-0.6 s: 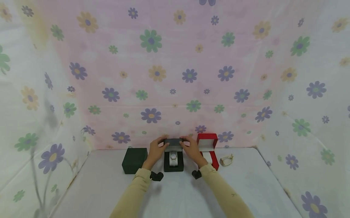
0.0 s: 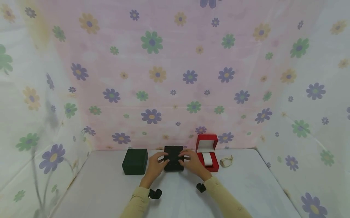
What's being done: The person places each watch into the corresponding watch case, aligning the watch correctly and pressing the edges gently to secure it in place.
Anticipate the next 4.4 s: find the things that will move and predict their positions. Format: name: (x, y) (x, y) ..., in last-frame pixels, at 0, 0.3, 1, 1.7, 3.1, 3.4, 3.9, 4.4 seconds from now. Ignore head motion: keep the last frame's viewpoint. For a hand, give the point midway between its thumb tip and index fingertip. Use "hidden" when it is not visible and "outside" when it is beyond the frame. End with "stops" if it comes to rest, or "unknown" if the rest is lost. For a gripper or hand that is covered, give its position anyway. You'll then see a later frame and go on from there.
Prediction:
left hand: (165, 157) (165, 163) (168, 167) (189, 179) (202, 159) stops
right hand: (175, 158) (175, 164) (174, 171) (201, 182) (218, 161) (218, 161) (221, 160) (223, 160)

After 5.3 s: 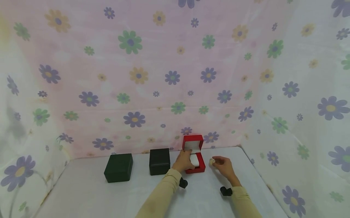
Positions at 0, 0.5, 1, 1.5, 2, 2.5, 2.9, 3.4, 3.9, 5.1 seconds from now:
gold wristwatch: (212, 162) (212, 162) (212, 162) (208, 164) (199, 171) (185, 180) (176, 179) (167, 180) (164, 182) (162, 181)
white watch cushion: (194, 160) (194, 160) (195, 159) (191, 156) (181, 160) (165, 173) (160, 187) (158, 195) (160, 194) (157, 185)
left hand: (190, 159) (190, 159) (190, 158) (188, 155) (177, 161) (162, 173) (157, 187) (155, 195) (157, 192) (151, 186)
right hand: (209, 161) (209, 161) (209, 161) (204, 163) (195, 168) (181, 175) (172, 172) (163, 173) (161, 176) (157, 182)

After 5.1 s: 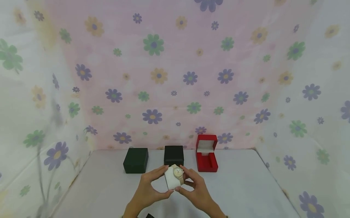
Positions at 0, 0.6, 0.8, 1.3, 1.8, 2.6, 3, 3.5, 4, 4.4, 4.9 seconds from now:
gold wristwatch: (178, 173) (177, 176) (177, 176) (177, 175) (177, 174) (177, 173) (176, 176) (179, 182) (179, 184) (179, 186) (179, 188)
white watch cushion: (173, 177) (173, 180) (173, 179) (173, 178) (174, 178) (174, 176) (172, 180) (175, 185) (176, 187) (176, 189) (176, 192)
left hand: (168, 178) (168, 180) (168, 180) (168, 178) (169, 179) (169, 178) (166, 179) (167, 183) (169, 185) (168, 187) (169, 189)
right hand: (174, 175) (173, 178) (174, 178) (175, 176) (176, 177) (177, 181) (177, 180) (176, 181) (175, 184) (176, 186) (177, 189)

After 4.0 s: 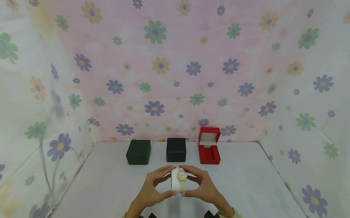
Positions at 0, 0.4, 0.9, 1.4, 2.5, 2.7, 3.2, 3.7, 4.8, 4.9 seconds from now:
gold wristwatch: (182, 177) (181, 179) (182, 181) (181, 179) (179, 173) (180, 173) (183, 176) (179, 173) (181, 184) (181, 186)
white watch cushion: (178, 180) (178, 182) (179, 184) (178, 182) (178, 175) (179, 176) (180, 178) (179, 175) (181, 186) (181, 188)
left hand: (171, 178) (171, 179) (171, 181) (171, 180) (173, 173) (173, 174) (175, 175) (172, 173) (175, 184) (176, 186)
right hand: (177, 177) (178, 179) (179, 182) (178, 180) (176, 171) (175, 171) (177, 174) (179, 174) (181, 184) (181, 185)

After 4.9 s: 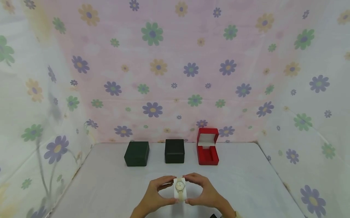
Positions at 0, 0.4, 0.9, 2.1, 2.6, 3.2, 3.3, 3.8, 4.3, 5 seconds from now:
gold wristwatch: (180, 187) (184, 190) (190, 189) (204, 166) (208, 156) (209, 151) stops
white watch cushion: (180, 188) (184, 192) (190, 191) (204, 167) (208, 157) (209, 153) stops
left hand: (174, 186) (178, 190) (184, 189) (198, 166) (203, 156) (204, 152) stops
right hand: (180, 185) (183, 190) (189, 188) (202, 167) (207, 157) (207, 152) stops

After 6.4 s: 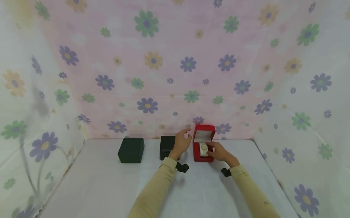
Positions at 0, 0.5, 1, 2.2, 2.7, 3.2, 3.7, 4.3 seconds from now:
red watch box: (204, 143) (204, 143) (204, 143) (204, 146) (204, 148) stops
left hand: (187, 131) (188, 123) (194, 126) (195, 130) (196, 135) (196, 143) (196, 154) (196, 154)
right hand: (203, 148) (219, 123) (211, 124) (209, 131) (210, 136) (210, 143) (208, 156) (209, 156)

